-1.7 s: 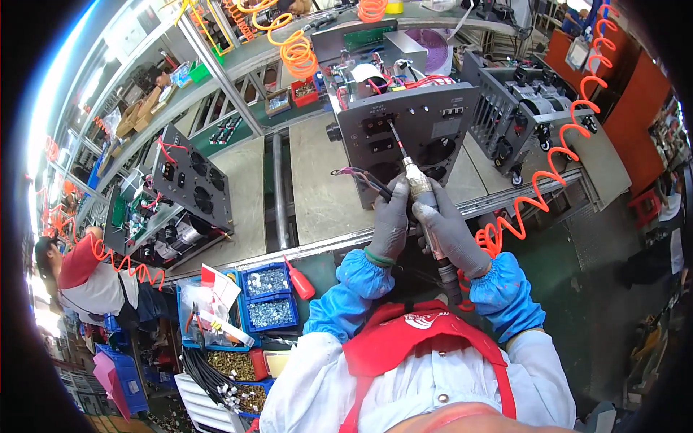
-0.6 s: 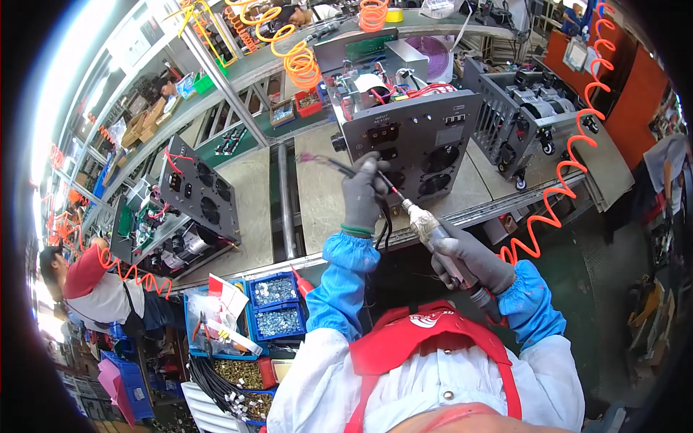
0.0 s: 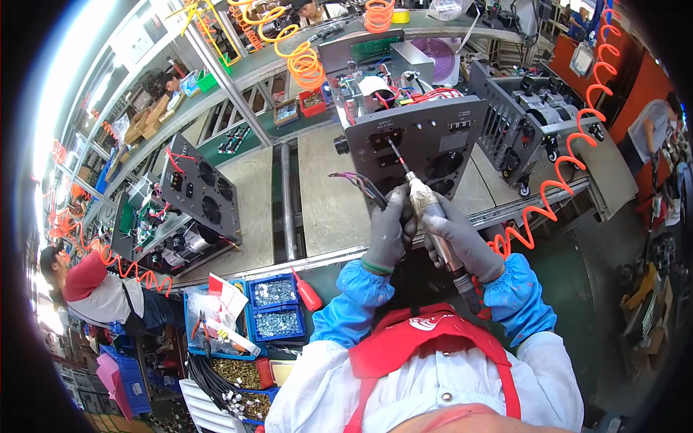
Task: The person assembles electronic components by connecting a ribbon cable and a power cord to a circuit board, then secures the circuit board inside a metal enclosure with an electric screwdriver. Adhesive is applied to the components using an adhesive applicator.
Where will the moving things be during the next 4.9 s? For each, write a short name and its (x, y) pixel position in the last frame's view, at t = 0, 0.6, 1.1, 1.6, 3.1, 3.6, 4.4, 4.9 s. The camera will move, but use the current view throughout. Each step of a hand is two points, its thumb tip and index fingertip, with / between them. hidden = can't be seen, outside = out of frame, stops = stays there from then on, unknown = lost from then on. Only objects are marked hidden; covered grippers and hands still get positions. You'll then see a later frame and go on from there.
pneumatic screwdriver: (437, 227) (435, 232) (447, 253) (433, 229) (459, 248) (455, 247) (452, 221) (441, 222)
black power cord: (380, 202) (382, 204) (362, 204) (372, 208) (388, 191) (400, 188) (402, 180) (394, 185)
left hand: (399, 189)/(415, 191) (398, 193)/(412, 191) (357, 176)/(372, 182) (382, 192)/(395, 200) (396, 175)/(404, 185) (410, 174)/(411, 183) (409, 170)/(406, 177) (404, 185)/(406, 182)
right hand: (428, 214)/(422, 198) (429, 216)/(417, 212) (439, 258)/(432, 227) (419, 226)/(418, 198) (463, 262)/(448, 227) (458, 261)/(442, 225) (448, 218)/(437, 205) (448, 206)/(434, 213)

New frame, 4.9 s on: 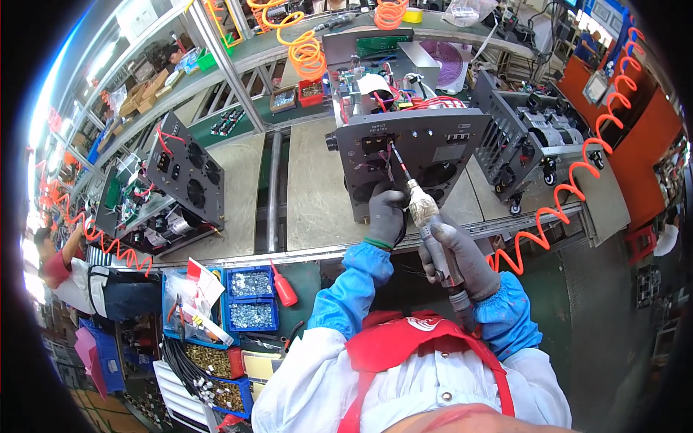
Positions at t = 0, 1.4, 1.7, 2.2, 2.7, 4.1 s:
pneumatic screwdriver: (433, 235) (431, 238) (429, 281) (427, 291) (439, 285) (440, 239)
black power cord: (392, 188) (404, 208) (404, 208) (404, 208) (404, 208) (405, 214)
left hand: (402, 190)/(405, 187) (416, 262)/(420, 243) (360, 211)/(369, 217) (360, 208)/(373, 208) (367, 208)/(378, 211) (395, 154)/(395, 163)
right hand: (442, 220)/(428, 224) (429, 225)/(420, 225) (429, 299)/(422, 263) (424, 309)/(417, 272) (450, 279)/(430, 282) (442, 240)/(427, 223)

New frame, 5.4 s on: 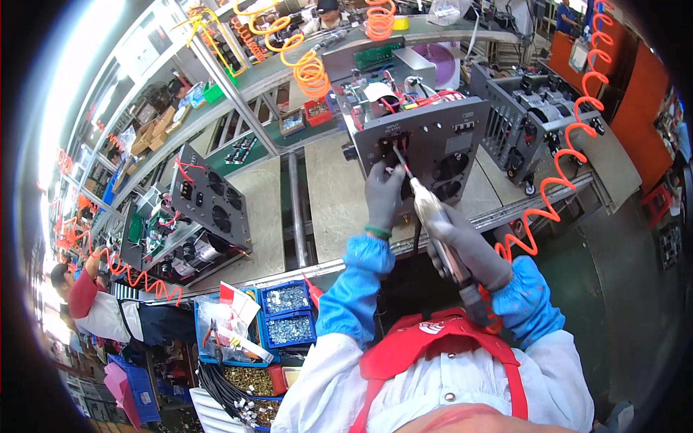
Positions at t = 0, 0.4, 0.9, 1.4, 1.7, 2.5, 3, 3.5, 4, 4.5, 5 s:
pneumatic screwdriver: (440, 231) (444, 268) (445, 279) (453, 270) (467, 261) (457, 229) (449, 223) (439, 218) (425, 219) (434, 236) (548, 120)
black power cord: (417, 225) (422, 208) (422, 208) (422, 208) (422, 208) (422, 208) (422, 208) (415, 215) (405, 183) (421, 188) (421, 188)
left hand: (400, 169)/(394, 165) (363, 213)/(371, 212) (360, 210)/(373, 212) (371, 207)/(384, 208) (379, 201)/(388, 203) (386, 164)/(390, 159) (385, 162)/(388, 156) (391, 158)/(393, 166) (392, 157)/(394, 166) (391, 160)/(390, 171) (368, 133)/(352, 131)
right hand: (430, 226)/(426, 215) (441, 283)/(432, 256) (444, 293)/(429, 264) (450, 284)/(436, 258) (470, 245)/(453, 259) (458, 230)/(439, 218) (451, 223)/(433, 216) (440, 214)/(425, 210) (422, 209)/(413, 214) (424, 238)/(423, 223) (533, 120)/(536, 101)

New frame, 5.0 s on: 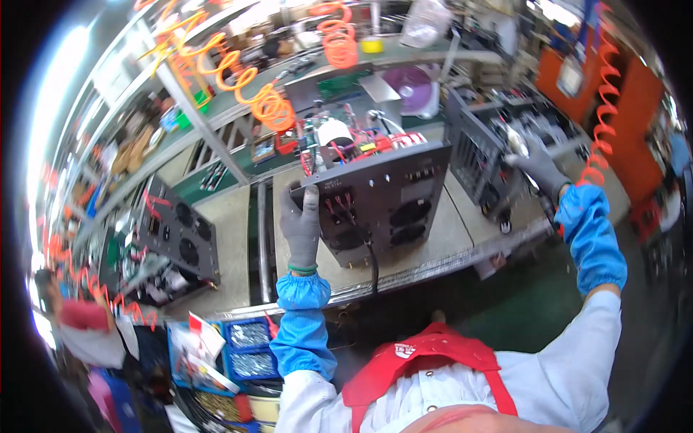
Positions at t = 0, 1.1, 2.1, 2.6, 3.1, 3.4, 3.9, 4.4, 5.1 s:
pneumatic screwdriver: (526, 160) (506, 128) stops
gray metal enclosure with electronics: (368, 184) (376, 135) (367, 190) (349, 223) (347, 225) (360, 222) (353, 200) (361, 201) (361, 184)
left hand: (313, 189)/(301, 183) (289, 128)/(288, 129) (238, 166)/(234, 161) (258, 287)/(243, 276) (314, 137)/(312, 130) (308, 159)/(306, 152) (278, 282)/(275, 275) (273, 264)/(265, 266) (271, 219)/(277, 225)
right hand: (509, 161)/(515, 137) (400, 205)/(386, 175) (430, 207)/(436, 202) (423, 272)/(424, 265) (431, 263)/(428, 252) (436, 260)/(434, 250) (457, 253)/(464, 253) (472, 221)/(476, 224) (455, 174)/(465, 194)

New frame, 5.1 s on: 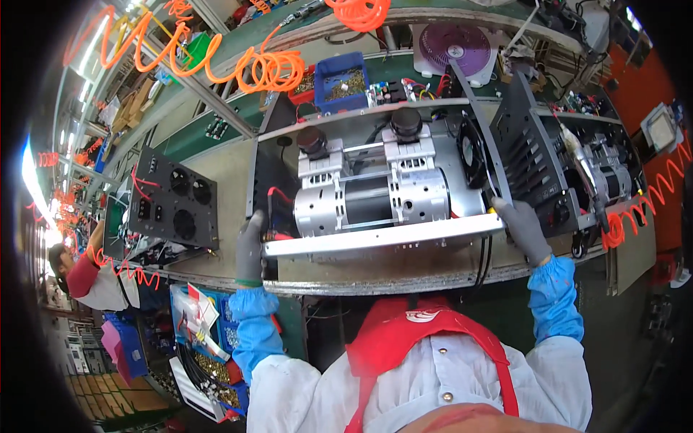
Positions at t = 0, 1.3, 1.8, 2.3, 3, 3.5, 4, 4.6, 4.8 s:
gray metal enclosure with electronics: (374, 179) (390, 227) (335, 262) (335, 262) (329, 268) (332, 264) (333, 264) stops
red adhesive bottle: (277, 324) (270, 310) (199, 309) (308, 293) (292, 297) (293, 301) (291, 304) (293, 304) (291, 310)
left hand: (257, 215)/(266, 219) (286, 311)/(273, 312) (209, 309)/(221, 280) (255, 290)/(251, 280) (274, 294)/(264, 280) stops
right hand: (498, 200)/(502, 223) (550, 236)/(556, 227) (292, 328)/(294, 281) (328, 299)/(305, 259) (307, 302)/(295, 271) (306, 302)/(299, 278) (305, 304)/(300, 285) (308, 306)/(301, 286) (307, 310)/(299, 293)

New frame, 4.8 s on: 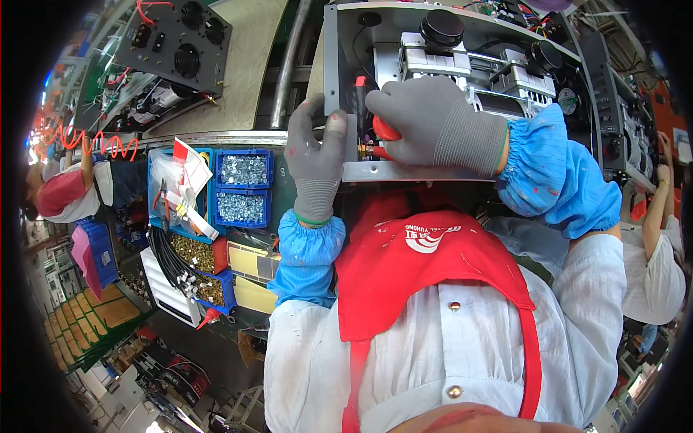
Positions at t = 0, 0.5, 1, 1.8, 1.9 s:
gray metal enclosure with electronics: (455, 87) (463, 97) (447, 95) (577, 143) (569, 134)
red adhesive bottle: (386, 128) (282, 120) (280, 166) hidden hidden
left hand: (339, 116)/(320, 101) (242, 152)/(308, 80) (293, 171)/(273, 169) (609, 81)/(607, 60) (612, 75)/(608, 54)
right hand: (391, 140)/(387, 114) (346, 166)/(290, 129) (568, 109)/(573, 91) (598, 132)/(611, 130) (598, 131)/(611, 128)

